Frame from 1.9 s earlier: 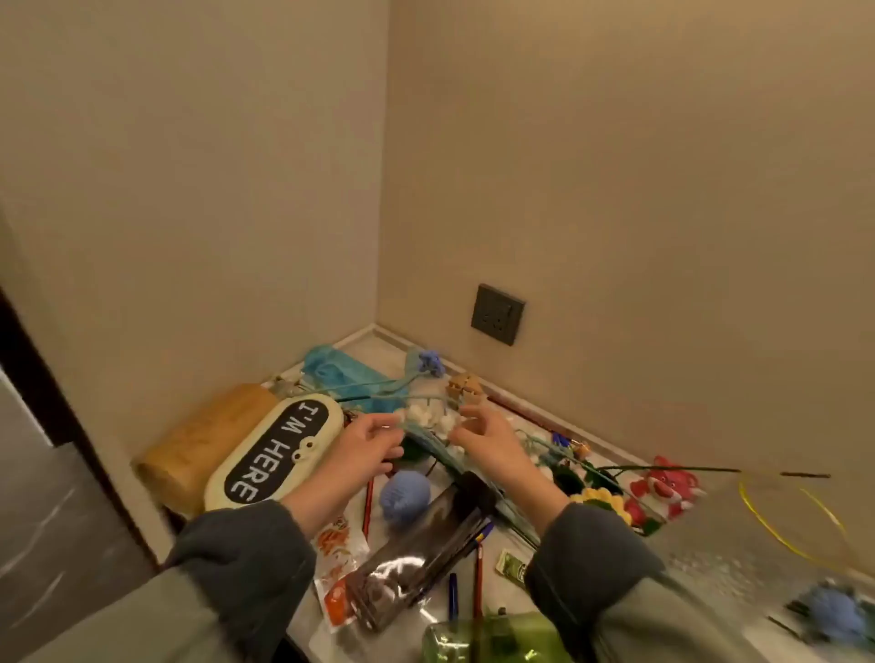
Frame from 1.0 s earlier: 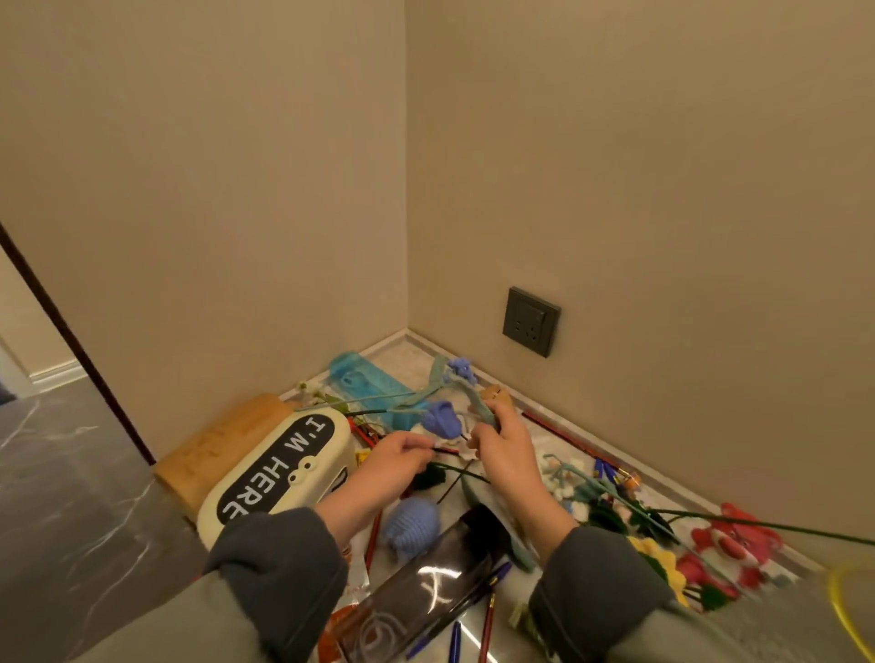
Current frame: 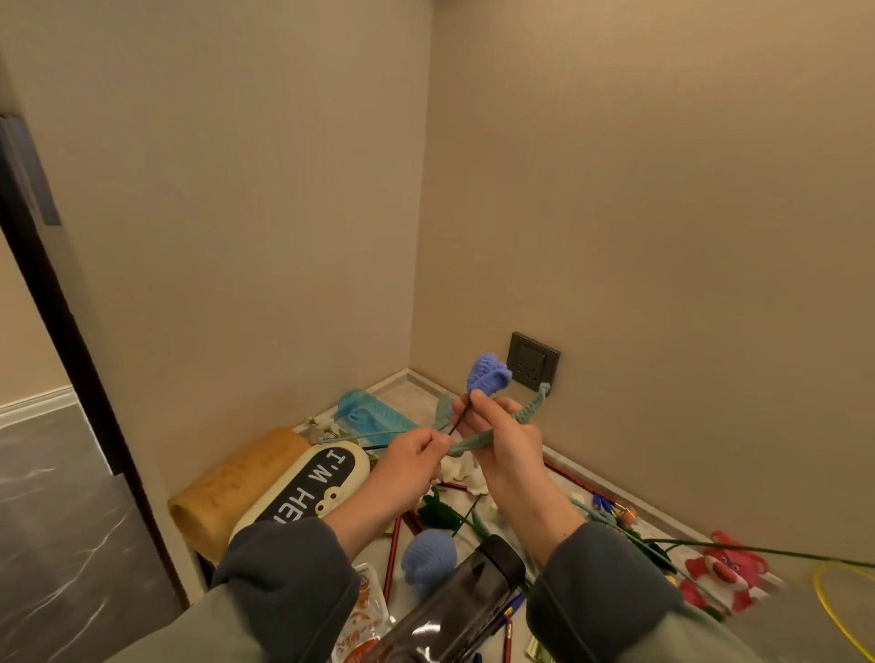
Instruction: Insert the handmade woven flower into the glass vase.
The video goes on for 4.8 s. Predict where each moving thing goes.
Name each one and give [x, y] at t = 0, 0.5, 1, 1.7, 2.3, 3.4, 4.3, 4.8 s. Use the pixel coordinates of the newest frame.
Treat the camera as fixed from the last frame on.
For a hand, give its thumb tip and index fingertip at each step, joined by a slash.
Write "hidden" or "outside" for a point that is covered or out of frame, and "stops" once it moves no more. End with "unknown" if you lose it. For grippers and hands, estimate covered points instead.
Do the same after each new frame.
blue crochet tulip with long leaf: [488, 376] [462, 393] [440, 396] [495, 303] [781, 239] [843, 444] outside outside
white crochet rose: hidden hidden hidden [542, 313] outside outside outside outside
gold-rimmed glass vase: [813, 622] [813, 622] [813, 622] [813, 622] [813, 622] [813, 622] outside outside
left hand: [445, 433]/[450, 456] [431, 441]/[445, 452] [415, 462]/[431, 458] [466, 370]/[483, 373] [743, 380]/[760, 354] [840, 564]/[843, 574] outside/[844, 601] outside
right hand: [468, 395]/[485, 398] [499, 425]/[474, 441] [459, 518]/[456, 510] [541, 372]/[535, 361] outside outside outside outside

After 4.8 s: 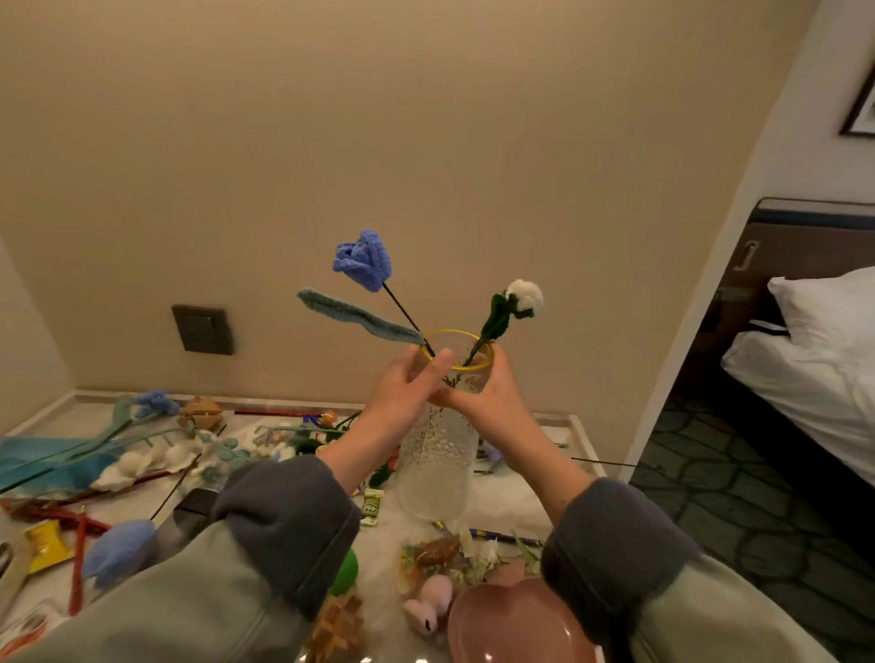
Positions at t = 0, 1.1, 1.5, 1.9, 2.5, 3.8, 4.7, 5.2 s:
gold-rimmed glass vase: [442, 435] [518, 446] stops
pink crochet rose: hidden hidden hidden hidden hidden [194, 298] [248, 280] [396, 273]
white crochet lily-of-the-valley sprig: hidden hidden hidden hidden hidden [66, 204] [217, 210] [403, 223]
left hand: [448, 351]/[451, 359] [523, 375]/[522, 373] [480, 396]/[468, 382] [350, 415]/[348, 404] [313, 425]/[316, 419] [210, 334]/[234, 336] [253, 307]/[268, 302] [407, 301]/[422, 291]
right hand: [423, 385]/[462, 345] [502, 409]/[540, 370] [497, 410]/[506, 396] [375, 427]/[368, 412] [345, 423]/[337, 403] [227, 311]/[212, 309] [310, 347]/[291, 352] [418, 373]/[405, 365]

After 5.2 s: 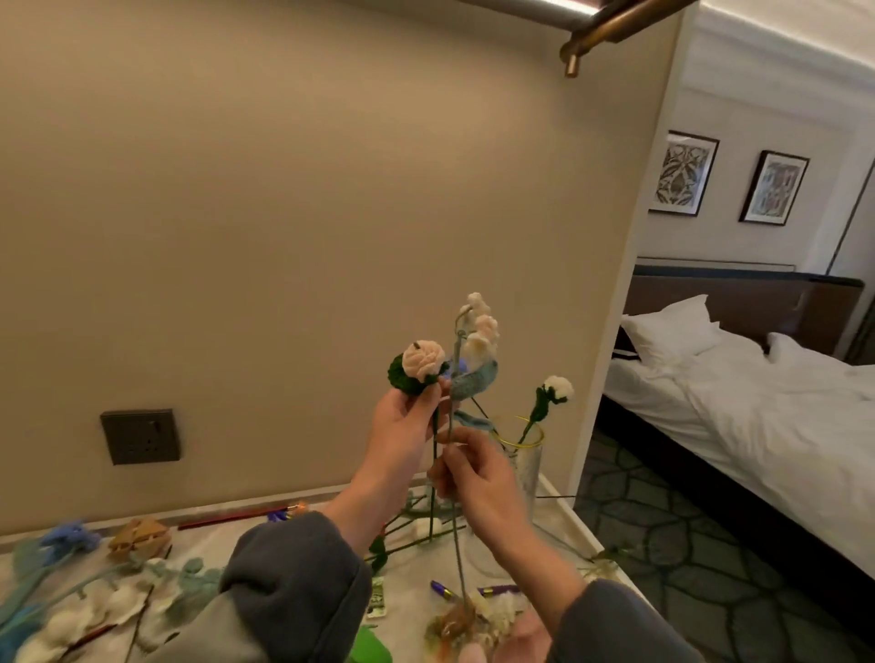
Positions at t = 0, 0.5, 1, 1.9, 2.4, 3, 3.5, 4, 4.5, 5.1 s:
pink crochet rose: [422, 361] [510, 260] [500, 282] [470, 399] [465, 387] [464, 383] [466, 397] [498, 410] stops
white crochet lily-of-the-valley sprig: [477, 332] [657, 224] [649, 244] [573, 400] [566, 402] stops
crochet sunflower: hidden hidden hidden hidden hidden hidden hidden hidden [330, 571] [317, 502]
green crochet eucalyptus sprig: [191, 585] [191, 585] [191, 585] [191, 585] [191, 585] [191, 585] [191, 585] [191, 585] [191, 585] [189, 546]
left hand: [437, 384]/[447, 373] [538, 294]/[548, 294] [523, 306]/[530, 303] [494, 414]/[476, 399] [495, 405]/[468, 387] [504, 395]/[486, 372] [493, 416]/[467, 381] [347, 453]/[340, 438] [320, 546]/[324, 535] [245, 513]/[256, 490]
right hand: [448, 446]/[436, 441] [590, 341]/[588, 339] [582, 327]/[580, 326] [539, 429]/[538, 449] [502, 453]/[495, 428] [493, 416]/[483, 430] [494, 439]/[504, 420] [389, 484]/[385, 481] [362, 565]/[353, 554] [354, 501]/[341, 495]

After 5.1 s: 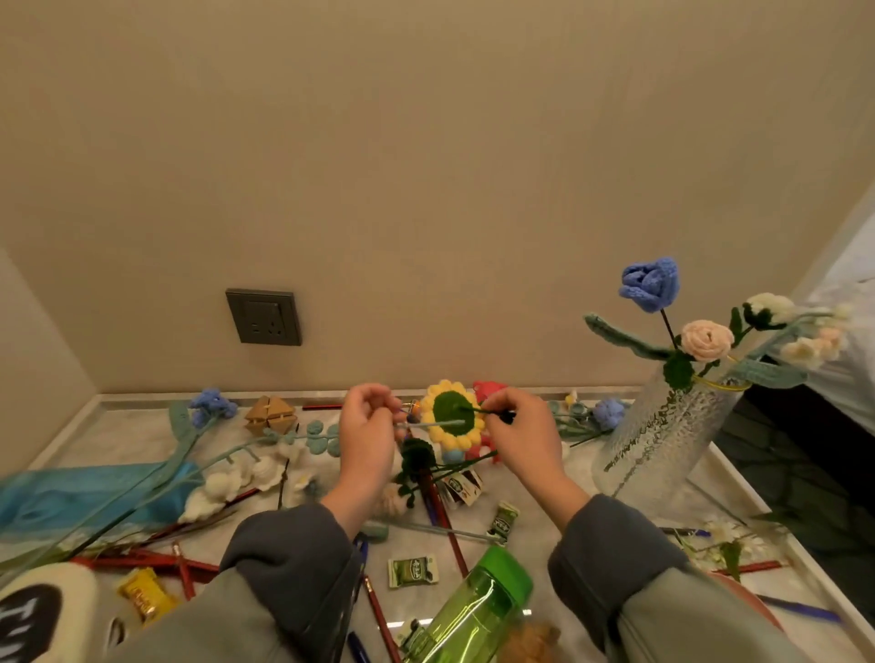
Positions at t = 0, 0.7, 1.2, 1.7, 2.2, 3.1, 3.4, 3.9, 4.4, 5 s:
crochet sunflower: [453, 416] [397, 261] [384, 285] [469, 291] [658, 284] outside [871, 246] [797, 348] [797, 366] [797, 366]
green crochet eucalyptus sprig: [324, 437] [268, 353] [345, 343] [440, 378] [555, 347] [843, 191] [754, 285] [728, 338] [743, 353] [743, 353]
left hand: [378, 415]/[391, 394] [313, 386]/[328, 366] [327, 440]/[338, 428] [395, 398]/[406, 389] [561, 389]/[573, 388] [833, 243]/[870, 227] [769, 305]/[757, 295] [731, 373]/[707, 344] [687, 431]/[702, 409] [492, 461]/[493, 444]
right hand: [489, 418]/[478, 411] [398, 298]/[394, 310] [376, 332]/[365, 333] [457, 332]/[444, 341] [632, 333]/[608, 343] outside [829, 290]/[864, 262] [783, 373]/[811, 318] [787, 453]/[848, 435] [552, 478]/[553, 471]

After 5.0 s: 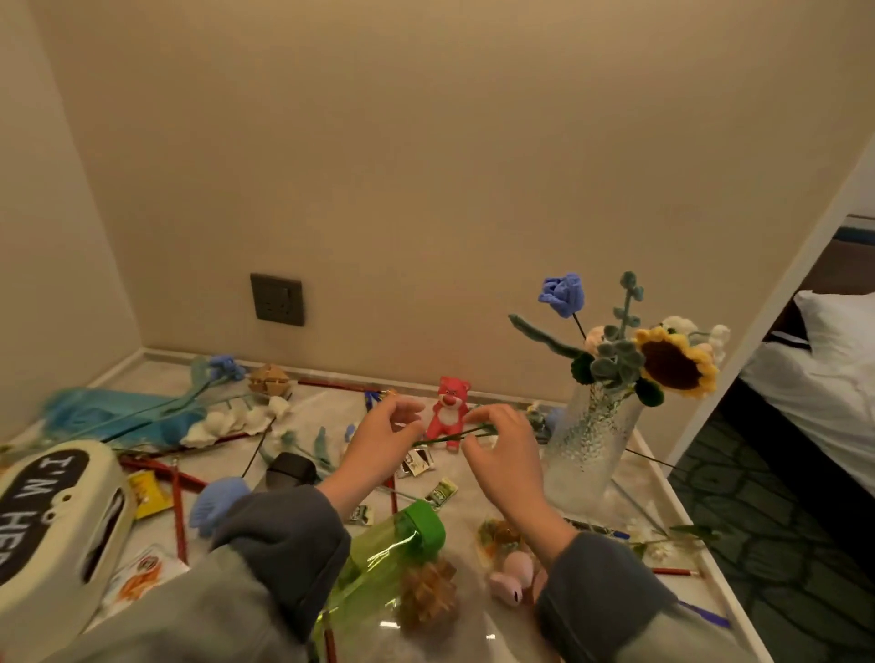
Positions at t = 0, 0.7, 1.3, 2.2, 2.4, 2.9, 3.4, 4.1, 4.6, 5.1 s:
bunch of pink and blue-white crochet roses: [362, 442] [365, 441] [361, 395] [480, 257] [528, 235] [799, 22] outside [750, 123] [691, 174] [664, 270]
left hand: [422, 421]/[426, 407] [384, 467]/[386, 467] [380, 437]/[381, 431] [501, 322]/[513, 319] [546, 313]/[557, 311] [746, 164]/[773, 169] outside [698, 217]/[698, 212] [671, 243]/[648, 216] [650, 265]/[657, 256]
right hand: [465, 439]/[461, 427] [410, 455]/[410, 432] [403, 407]/[397, 408] [499, 339]/[480, 338] [543, 330]/[520, 326] [720, 203]/[685, 205] outside/[853, 29] [696, 231]/[694, 220] [664, 262]/[654, 250] [638, 326]/[644, 312]

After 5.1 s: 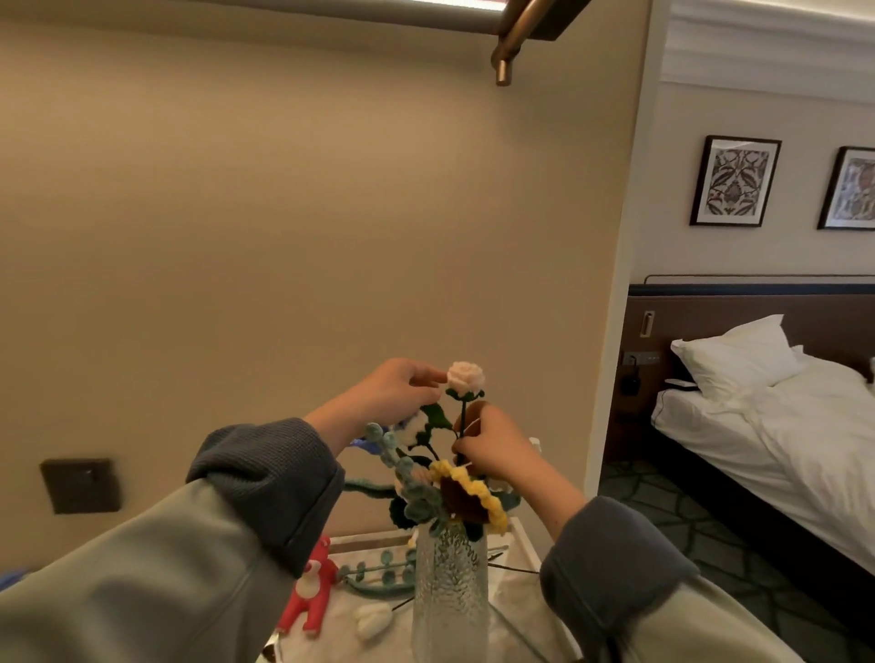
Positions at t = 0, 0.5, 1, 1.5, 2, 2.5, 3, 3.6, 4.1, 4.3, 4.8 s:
gold-rimmed glass vase: [451, 599] [451, 599] [451, 599] [456, 598] [418, 596] [413, 585] stops
bunch of pink and blue-white crochet roses: [451, 391] [459, 453] stops
bunch of light blue and white flower stems: [443, 552] [443, 552] [443, 552] [443, 552] [443, 552] [443, 552] [443, 552] [437, 559] [441, 558] [449, 503] [495, 509]
left hand: [439, 387]/[452, 374] [390, 351]/[411, 349] [410, 564]/[420, 542] [444, 574]/[427, 524] [397, 529]/[394, 509] [431, 619]/[438, 630] [492, 606]/[480, 587] [487, 589]/[475, 573] [495, 585]/[482, 577] [491, 549]/[492, 548] [511, 560]/[526, 566]
right hand: [458, 444]/[457, 430] [472, 436]/[476, 409] [533, 534]/[515, 527] [485, 570]/[473, 516] [462, 570]/[448, 542] [497, 578]/[476, 553] [524, 585]/[511, 548] [514, 598]/[508, 590] [515, 579]/[505, 578] [518, 545]/[503, 547] [520, 596]/[506, 601]

